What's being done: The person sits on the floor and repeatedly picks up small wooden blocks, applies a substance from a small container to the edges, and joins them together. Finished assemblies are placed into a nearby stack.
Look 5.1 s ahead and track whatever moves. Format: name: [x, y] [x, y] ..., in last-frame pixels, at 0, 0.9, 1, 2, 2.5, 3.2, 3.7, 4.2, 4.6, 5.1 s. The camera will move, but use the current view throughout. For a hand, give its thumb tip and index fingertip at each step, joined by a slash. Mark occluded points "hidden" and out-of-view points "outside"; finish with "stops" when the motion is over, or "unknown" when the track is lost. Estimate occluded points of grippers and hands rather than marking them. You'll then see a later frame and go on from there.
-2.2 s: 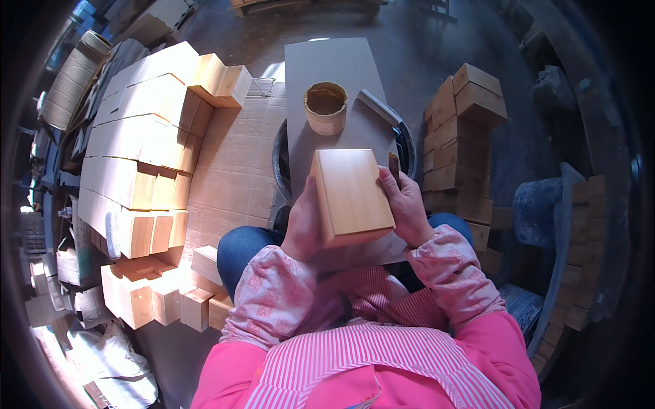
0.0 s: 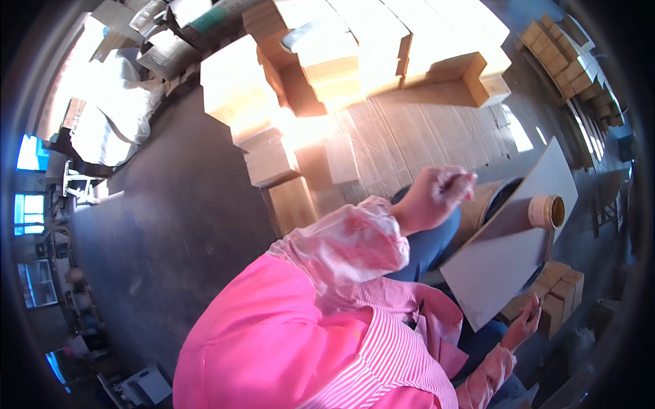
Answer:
bamboo wooden box: [231, 82] [231, 71] [231, 71] [304, 132] [383, 136] [405, 141] [401, 138] [395, 149] [441, 134] [435, 138]
small putty knife: [533, 310] hidden hidden [523, 299] [521, 302] [520, 305] stops
left hand: [468, 179]/[465, 197] [243, 106]/[223, 80] [243, 107]/[223, 78] [288, 129]/[285, 126] [358, 128]/[333, 119] [368, 129]/[368, 133] [361, 141]/[369, 139] [358, 149]/[361, 146] [389, 164]/[379, 101] [394, 164]/[392, 111]
right hand: [532, 304]/[535, 295] [525, 294]/[527, 287] [525, 294]/[527, 287] [526, 291]/[528, 284] [520, 293]/[522, 286] stops

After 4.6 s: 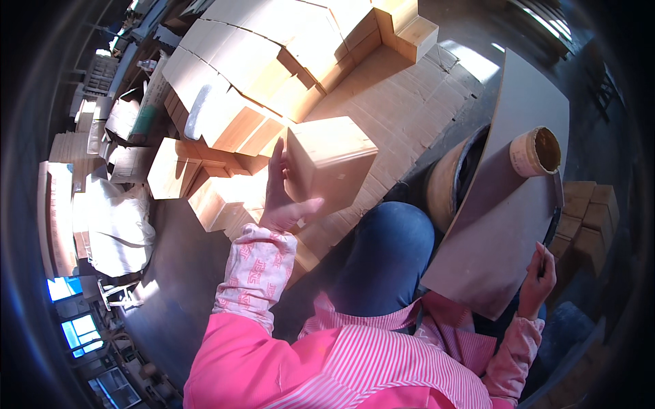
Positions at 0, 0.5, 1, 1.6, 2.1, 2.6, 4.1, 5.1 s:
bamboo wooden box: [327, 164] [338, 160] [357, 150] [352, 167] [356, 175] stops
bamboo wooden box: [171, 169] [171, 169] [171, 169] [171, 169] [171, 169] [181, 159] [377, 108] [376, 128]
small putty knife: [541, 266] [541, 265] [542, 265] [548, 258] hidden hidden hidden [427, 153]
left hand: [321, 200]/[287, 139] [338, 188]/[304, 141] [366, 171]/[343, 131] [339, 169]/[339, 169] [229, 178]/[226, 176] [183, 176]/[166, 155] [329, 130]/[323, 93] [356, 138]/[338, 106]
right hand: [538, 253]/[538, 245] [537, 253]/[538, 244] [538, 253]/[538, 244] [543, 249]/[542, 241] [555, 246]/[554, 238] [555, 254]/[555, 247] [423, 143]/[411, 142] [421, 155]/[408, 157]

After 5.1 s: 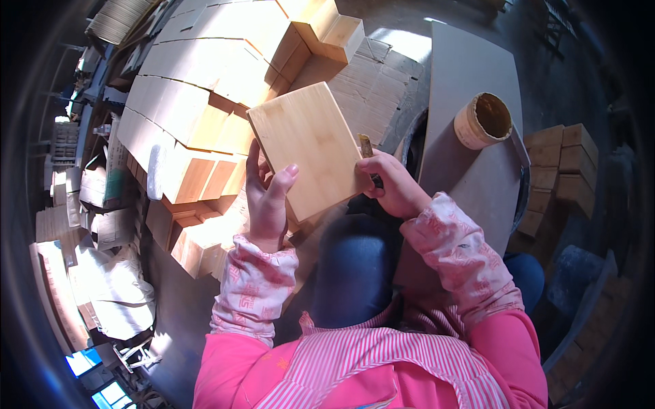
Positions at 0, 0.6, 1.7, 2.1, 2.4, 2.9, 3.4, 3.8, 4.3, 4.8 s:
bamboo wooden box: [307, 151] [311, 157] [308, 127] [274, 123] [284, 120] [341, 133] [329, 145] stops
small putty knife: [368, 157] [368, 167] [478, 237] [507, 225] [506, 223] [506, 225] [492, 227] [483, 239] [500, 249] [494, 248]
left hand: [289, 167]/[271, 138] [285, 167]/[281, 149] [300, 141]/[276, 133] [263, 143]/[252, 128] [274, 137]/[266, 125] [335, 140]/[316, 137] [321, 163]/[327, 160] [224, 244]/[222, 246] [188, 229]/[174, 228] [197, 232]/[182, 231]
right hand: [362, 162]/[351, 167] [360, 160]/[350, 171] [456, 233]/[448, 227] [484, 222]/[479, 218] [485, 222]/[480, 218] [484, 222]/[478, 215] [476, 220]/[470, 214] [467, 231]/[459, 225] [486, 238]/[481, 232] [480, 238]/[475, 233]

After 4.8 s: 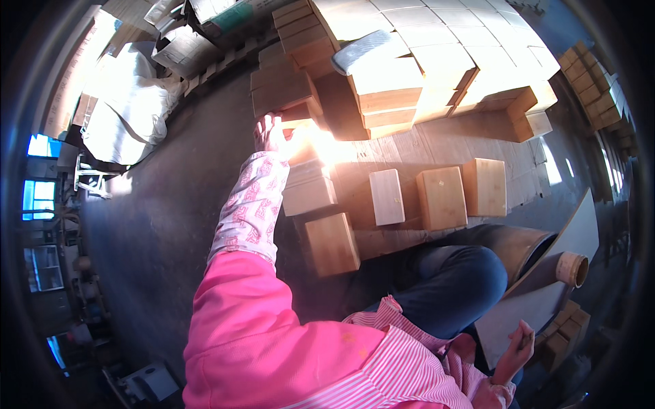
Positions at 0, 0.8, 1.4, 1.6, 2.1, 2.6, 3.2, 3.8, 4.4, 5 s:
bamboo wooden box: [279, 92] [276, 85] [260, 87] [258, 104] [367, 159] [389, 168] [490, 219] [549, 293] [543, 283] [545, 286]
small putty knife: [523, 340] [522, 348] [527, 345] [536, 334] [521, 348] [517, 347] [512, 345] [524, 344] [523, 327] [524, 323]
left hand: [296, 130]/[280, 115] [270, 82]/[273, 74] [252, 94]/[237, 75] [238, 99]/[238, 96] [332, 138]/[333, 133] [354, 143]/[350, 137] [452, 180]/[439, 159] [536, 265]/[531, 251] [526, 255]/[521, 249] [528, 262]/[525, 250]
right hand: [520, 329]/[519, 324] [520, 336]/[519, 331] [526, 333]/[526, 327] [533, 324]/[534, 316] [520, 336]/[521, 328] [515, 337]/[516, 330] [515, 336]/[516, 329] [520, 344]/[531, 334] [515, 334]/[531, 328] [516, 331]/[531, 324]

